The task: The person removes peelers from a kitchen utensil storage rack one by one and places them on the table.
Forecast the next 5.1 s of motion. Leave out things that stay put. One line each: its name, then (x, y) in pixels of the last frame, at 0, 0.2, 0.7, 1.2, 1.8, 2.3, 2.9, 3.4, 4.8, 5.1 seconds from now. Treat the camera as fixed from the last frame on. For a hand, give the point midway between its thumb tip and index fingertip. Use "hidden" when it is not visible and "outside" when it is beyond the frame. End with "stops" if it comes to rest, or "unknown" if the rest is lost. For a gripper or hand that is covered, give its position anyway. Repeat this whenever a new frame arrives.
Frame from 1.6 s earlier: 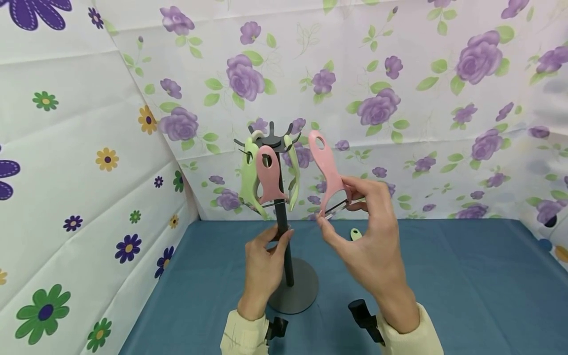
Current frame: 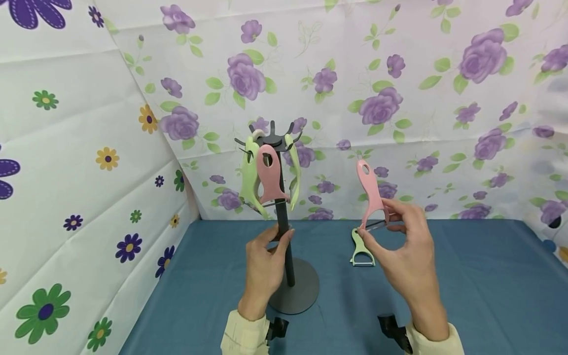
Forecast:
pink peeler: (374, 197) (372, 198) (380, 200) (381, 202) (382, 205) (385, 206) (384, 208) (384, 210) (388, 217) (388, 219)
right hand: (365, 215) (365, 216) (371, 216) (373, 217) (376, 220) (378, 221) (377, 223) (378, 224) (382, 228) (381, 230)

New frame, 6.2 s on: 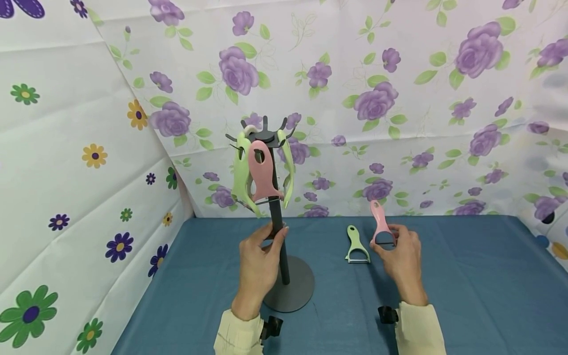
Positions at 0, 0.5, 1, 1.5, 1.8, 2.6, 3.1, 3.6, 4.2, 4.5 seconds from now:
pink peeler: (381, 222) (381, 226) (382, 231) (381, 235) (381, 236) (380, 240) stops
right hand: (376, 233) (376, 235) (377, 240) (377, 244) (377, 246) (376, 249) stops

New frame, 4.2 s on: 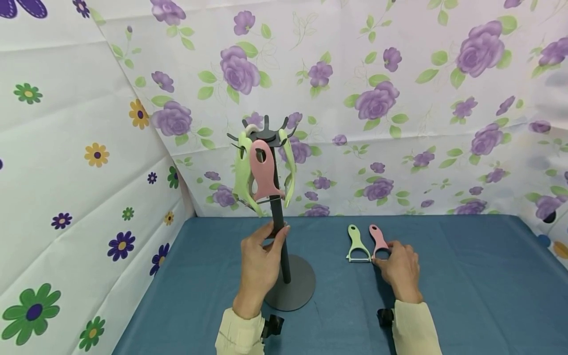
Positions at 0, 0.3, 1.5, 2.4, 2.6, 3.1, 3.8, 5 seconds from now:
right hand: (376, 251) (376, 251) (376, 249) (378, 246) (378, 244) (379, 240) (368, 227) (344, 210)

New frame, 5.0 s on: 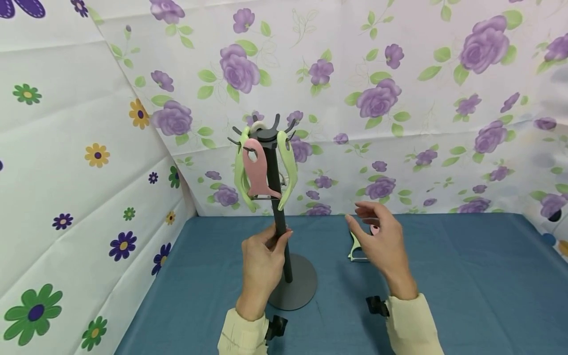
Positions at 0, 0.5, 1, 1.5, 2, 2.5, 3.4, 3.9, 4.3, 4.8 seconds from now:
light green peeler: (291, 168) (291, 168) (291, 168) (291, 168) (291, 168) (291, 169) (298, 162) (311, 160) (333, 168) (359, 171)
right hand: (346, 209) (327, 207) (316, 202) (300, 196) (283, 194) (280, 191) (287, 186) (299, 185) (321, 191) (347, 196)

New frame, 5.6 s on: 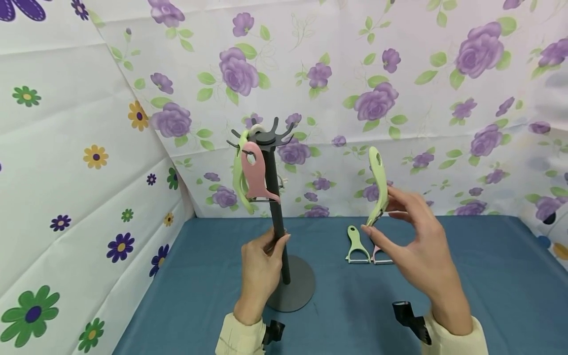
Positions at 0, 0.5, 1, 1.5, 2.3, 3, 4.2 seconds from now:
light green peeler: (382, 185) (388, 190) (388, 192) (390, 195) (395, 198) (398, 201) (404, 203)
right hand: (368, 208) (374, 210) (374, 210) (379, 212) (385, 213) (389, 215) (393, 218)

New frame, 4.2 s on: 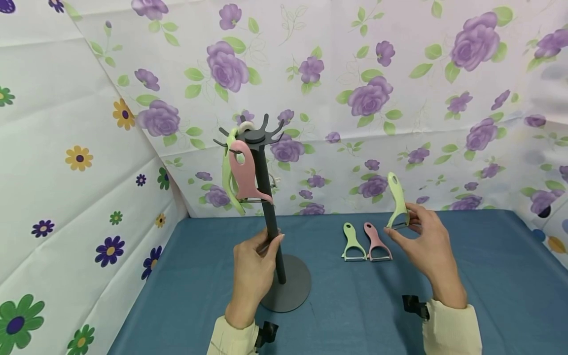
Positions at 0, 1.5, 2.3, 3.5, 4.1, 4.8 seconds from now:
light green peeler: (399, 200) (403, 206) (403, 210) (402, 214) (401, 216) (399, 219)
right hand: (388, 215) (393, 220) (394, 222) (393, 226) (392, 228) (391, 231)

